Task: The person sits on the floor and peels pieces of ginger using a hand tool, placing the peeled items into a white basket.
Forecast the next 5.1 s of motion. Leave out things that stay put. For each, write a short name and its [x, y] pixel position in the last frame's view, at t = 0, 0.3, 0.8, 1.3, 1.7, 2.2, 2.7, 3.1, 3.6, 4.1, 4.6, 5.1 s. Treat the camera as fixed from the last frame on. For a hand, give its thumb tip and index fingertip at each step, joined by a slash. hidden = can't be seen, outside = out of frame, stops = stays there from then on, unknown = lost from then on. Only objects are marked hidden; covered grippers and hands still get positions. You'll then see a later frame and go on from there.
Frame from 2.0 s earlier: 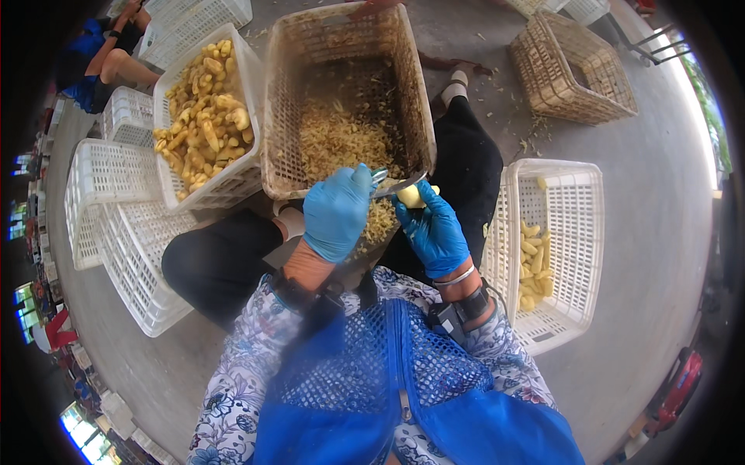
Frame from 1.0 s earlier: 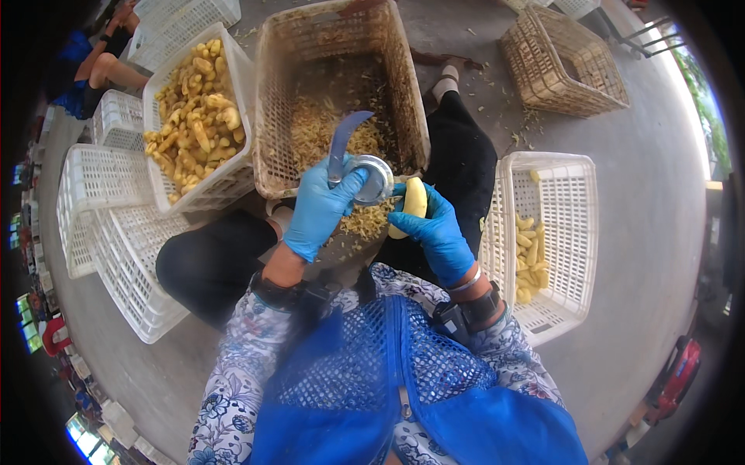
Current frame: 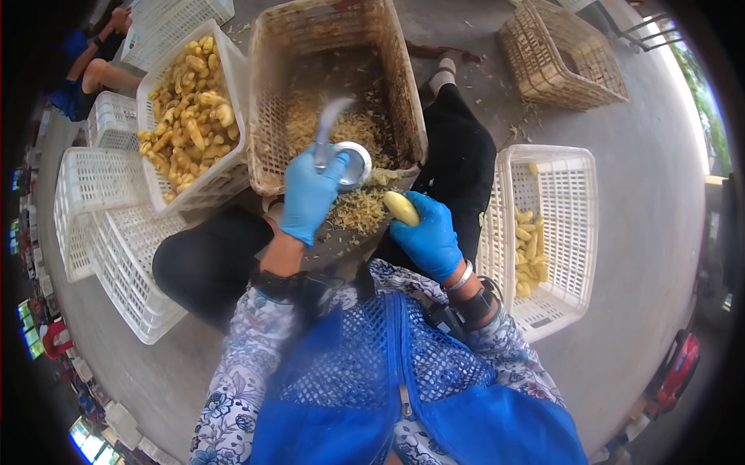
curved knife with wooden handle: [322, 134] [337, 143] [303, 152] [210, 188] [149, 339] [159, 240] [67, 204] [80, 221] [85, 204] [158, 139] [323, 111] [240, 151]
round metal scraper: [349, 165] [355, 173] [331, 183] [249, 203] [164, 328] [173, 241] [81, 181] [92, 200] [102, 183] [191, 141] [371, 142] [303, 172]
short peeled ginger piece: [402, 209] [399, 212] [462, 208] hidden hidden hidden hidden hidden hidden hidden hidden hidden
long knobby ginger piece: hidden hidden hidden hidden hidden [198, 131] [198, 131] [198, 131] [203, 130] [271, 159] [412, 143] [389, 120]
left hand: [347, 154]/[342, 154] [362, 169]/[351, 165] [327, 172]/[324, 173] [236, 201]/[242, 193] [157, 326]/[166, 325] [167, 243]/[170, 247] [74, 189]/[84, 188] [85, 208]/[97, 210] [93, 190]/[101, 186] [175, 135]/[187, 135] [351, 130]/[361, 122] [286, 161]/[304, 164]
right hand: [394, 218]/[394, 200] [394, 220]/[398, 206] [447, 218]/[457, 198] [560, 238]/[568, 225] [549, 154]/[541, 124] [289, 166]/[281, 154] [229, 162]/[225, 158] [214, 137]/[218, 131] [216, 131]/[214, 130] [290, 157]/[282, 155] [420, 160]/[413, 147] [411, 126]/[397, 105]

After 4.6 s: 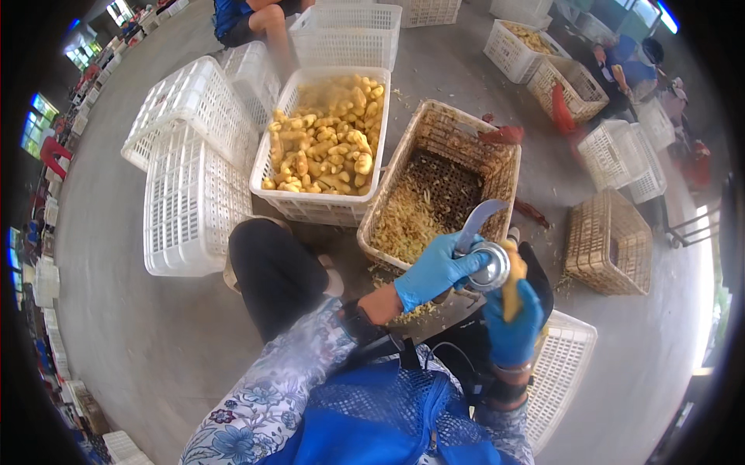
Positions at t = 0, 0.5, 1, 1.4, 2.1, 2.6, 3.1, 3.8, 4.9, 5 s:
curved knife with wooden handle: [469, 230] [413, 221] [412, 253] [417, 251] [454, 274] [452, 225] [441, 232] [410, 194] [459, 258] [459, 251]
round metal scraper: [487, 266] [442, 262] [431, 293] [434, 287] [455, 298] [450, 257] [449, 262] [418, 222] [457, 280] [456, 272]
long knobby ginger piece: [512, 280] [503, 259] [544, 234] [631, 306] [468, 310] [460, 298] [460, 296] [459, 296] [460, 308] [462, 306]
left hand: [484, 254]/[483, 250] [440, 250]/[443, 257] [431, 282]/[431, 280] [436, 277]/[432, 282] [459, 291]/[455, 276] [454, 251]/[442, 244] [455, 255]/[449, 258] [427, 221]/[418, 219] [465, 276]/[453, 265] [464, 269]/[452, 259]
right hand: [505, 291]/[500, 280] [509, 268]/[503, 248] [553, 233]/[533, 217] [632, 308]/[617, 289] [458, 299]/[462, 282] [464, 291]/[456, 280] [452, 297]/[448, 283] [445, 307]/[448, 291] [469, 294]/[453, 300] [468, 294]/[452, 302]

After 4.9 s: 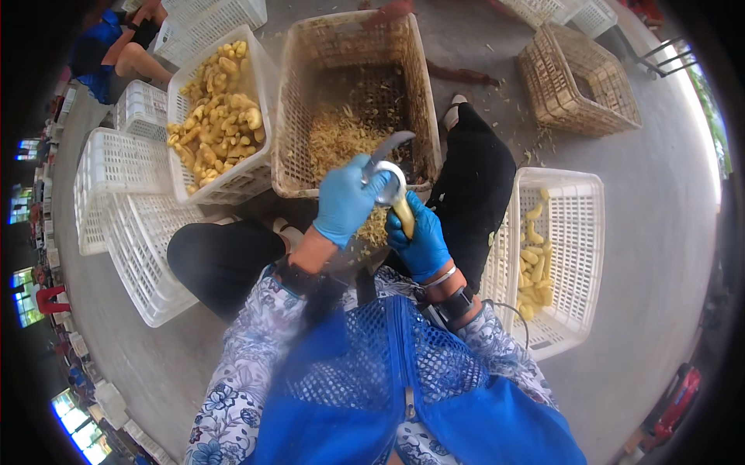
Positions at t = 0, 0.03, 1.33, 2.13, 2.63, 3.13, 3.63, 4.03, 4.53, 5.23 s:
curved knife with wooden handle: [377, 157] [374, 150] [356, 171] [363, 141] [370, 149] [383, 160] [310, 138] [308, 131] [353, 140] [310, 139]
round metal scraper: [387, 183] [382, 174] [377, 188] [379, 172] [383, 177] [391, 191] [330, 162] [328, 153] [370, 169] [341, 158]
long knobby ginger piece: [403, 213] [403, 209] [397, 184] [412, 195] [405, 202] [403, 216] [404, 209] [396, 203] [403, 199] [411, 196]
left hand: [391, 174]/[376, 167] [388, 167]/[372, 161] [371, 180]/[381, 195] [380, 164]/[372, 158] [384, 166]/[374, 160] [388, 177]/[374, 175] [330, 152]/[329, 160] [325, 144]/[325, 152] [370, 161]/[361, 161] [331, 144]/[330, 151]
right hand: [412, 191]/[396, 206] [412, 192]/[396, 208] [387, 199]/[389, 172] [424, 190]/[411, 187] [414, 189]/[401, 195] [411, 198]/[399, 200] [417, 203]/[408, 207] [409, 201]/[399, 207] [418, 201]/[404, 210] [412, 206]/[402, 204]

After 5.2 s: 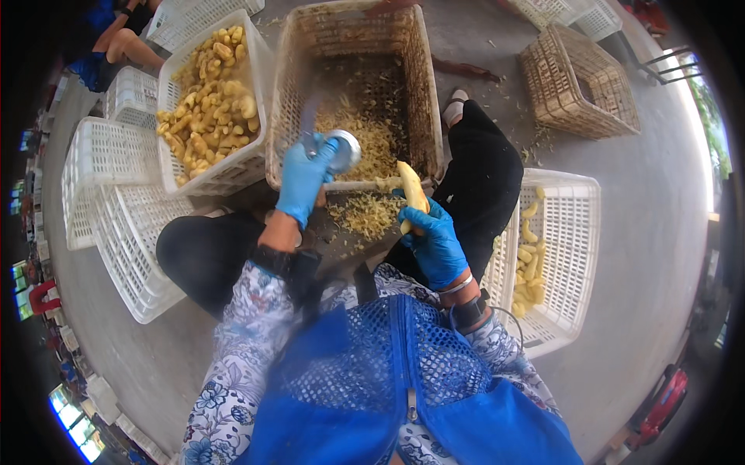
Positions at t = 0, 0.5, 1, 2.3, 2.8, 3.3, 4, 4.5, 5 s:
curved knife with wooden handle: [307, 130] [305, 122] [364, 136] [333, 147] [313, 149] [323, 132] [372, 173] [388, 166] [382, 170]
round metal scraper: [340, 151] [329, 145] [382, 171] [344, 180] [332, 179] [356, 161] [400, 212] [403, 193] [397, 200]
long knobby ginger piece: [413, 194] [400, 201] [402, 204] [394, 217] [417, 206] [414, 210] [438, 202] [418, 228] [416, 233]
left hand: [330, 137]/[328, 143] [331, 135]/[327, 136] [378, 164]/[367, 160] [351, 173]/[340, 179] [333, 174]/[330, 183] [348, 150]/[346, 154] [400, 199]/[403, 204] [407, 189]/[403, 175] [396, 191]/[392, 177]
right hand: [414, 205]/[403, 202] [394, 223]/[404, 203] [403, 221]/[408, 199] [417, 233]/[410, 208] [413, 228]/[420, 205] [413, 231]/[413, 211] [447, 180]/[427, 178] [430, 195]/[403, 206] [427, 196]/[401, 209]

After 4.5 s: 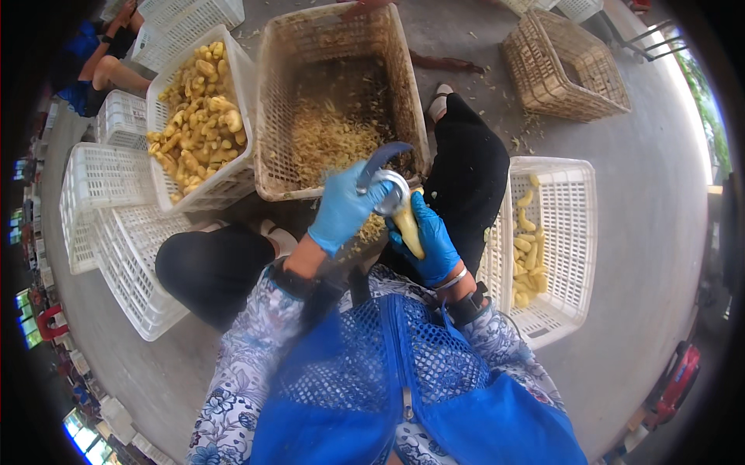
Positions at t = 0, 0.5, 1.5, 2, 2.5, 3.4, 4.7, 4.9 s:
curved knife with wooden handle: [371, 167] [366, 171] [362, 160] [351, 147] [359, 167] [346, 148] [387, 216] [390, 213]
round metal scraper: [389, 193] [384, 200] [382, 195] [375, 179] [378, 197] [363, 178] [371, 195] [376, 189]
long knobby ginger piece: [407, 227] [405, 232] [395, 237] [385, 217] [392, 221] [389, 217] [398, 208] [396, 205]
left hand: [391, 188]/[387, 174] [381, 191]/[376, 177] [383, 179]/[385, 190] [373, 169]/[373, 180] [378, 187]/[374, 183] [369, 171]/[361, 173] [356, 198]/[361, 183] [355, 192]/[362, 175]
right hand: [417, 192]/[390, 206] [413, 194]/[388, 208] [394, 205]/[367, 223] [379, 238]/[375, 222] [380, 231]/[376, 226] [388, 241]/[379, 236] [393, 220]/[390, 218] [395, 219]/[391, 221]

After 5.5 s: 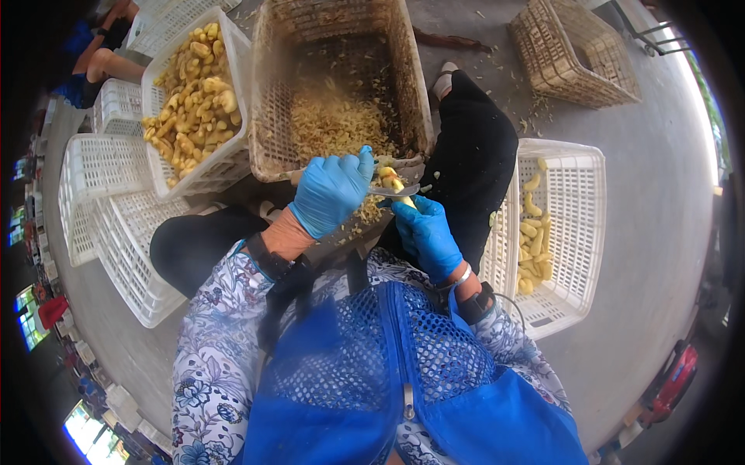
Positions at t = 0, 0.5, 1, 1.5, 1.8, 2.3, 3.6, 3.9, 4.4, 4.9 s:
curved knife with wooden handle: [385, 192] [320, 134] [348, 150] [354, 157] [343, 150] [361, 155] [369, 163] [369, 162] [350, 140] [366, 145]
round metal scraper: [357, 162] [341, 157] [363, 174] [371, 182] [362, 177] [378, 184] [379, 189] [378, 188] [373, 170] [378, 175]
long knobby ginger piece: [396, 188] [394, 198] [386, 211] [390, 210] [390, 209] [398, 210] [385, 218] [384, 218] [384, 206] [389, 207]
left hand: [350, 168]/[365, 147] [340, 151]/[332, 135] [365, 167]/[355, 160] [371, 172]/[363, 165] [361, 169]/[356, 165] [365, 165]/[360, 160] [377, 174]/[364, 172] [377, 174]/[367, 170] [371, 161]/[366, 159] [376, 165]/[368, 164]
right hand: [394, 202]/[389, 204] [388, 214]/[387, 203] [382, 224]/[385, 213] [385, 225]/[385, 212] [383, 225]/[385, 215] [388, 219]/[384, 211] [378, 226]/[374, 222] [378, 228]/[373, 220] [381, 222]/[374, 218] [386, 220]/[377, 218]

